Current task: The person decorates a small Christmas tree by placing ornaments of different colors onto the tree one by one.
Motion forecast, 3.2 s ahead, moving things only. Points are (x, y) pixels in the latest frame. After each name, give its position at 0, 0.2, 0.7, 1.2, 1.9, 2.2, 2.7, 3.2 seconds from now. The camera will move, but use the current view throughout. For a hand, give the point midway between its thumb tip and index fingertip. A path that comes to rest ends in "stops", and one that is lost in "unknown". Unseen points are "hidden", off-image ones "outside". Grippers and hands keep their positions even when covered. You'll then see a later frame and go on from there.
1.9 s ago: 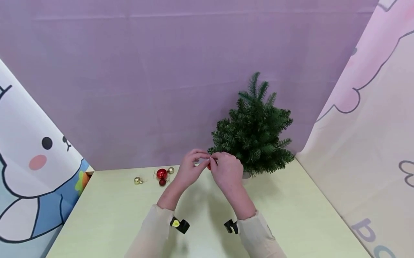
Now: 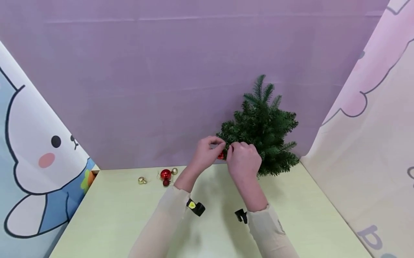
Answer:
medium shiny red ball ornament: (221, 156) (222, 156) (221, 158) (223, 158) (224, 155) (224, 163) stops
left hand: (225, 144) (225, 146) (224, 150) (222, 149) (226, 146) (225, 151) (225, 153) (217, 156)
right hand: (230, 146) (228, 148) (226, 149) (228, 149) (231, 146) (229, 151) (232, 149) (258, 121)

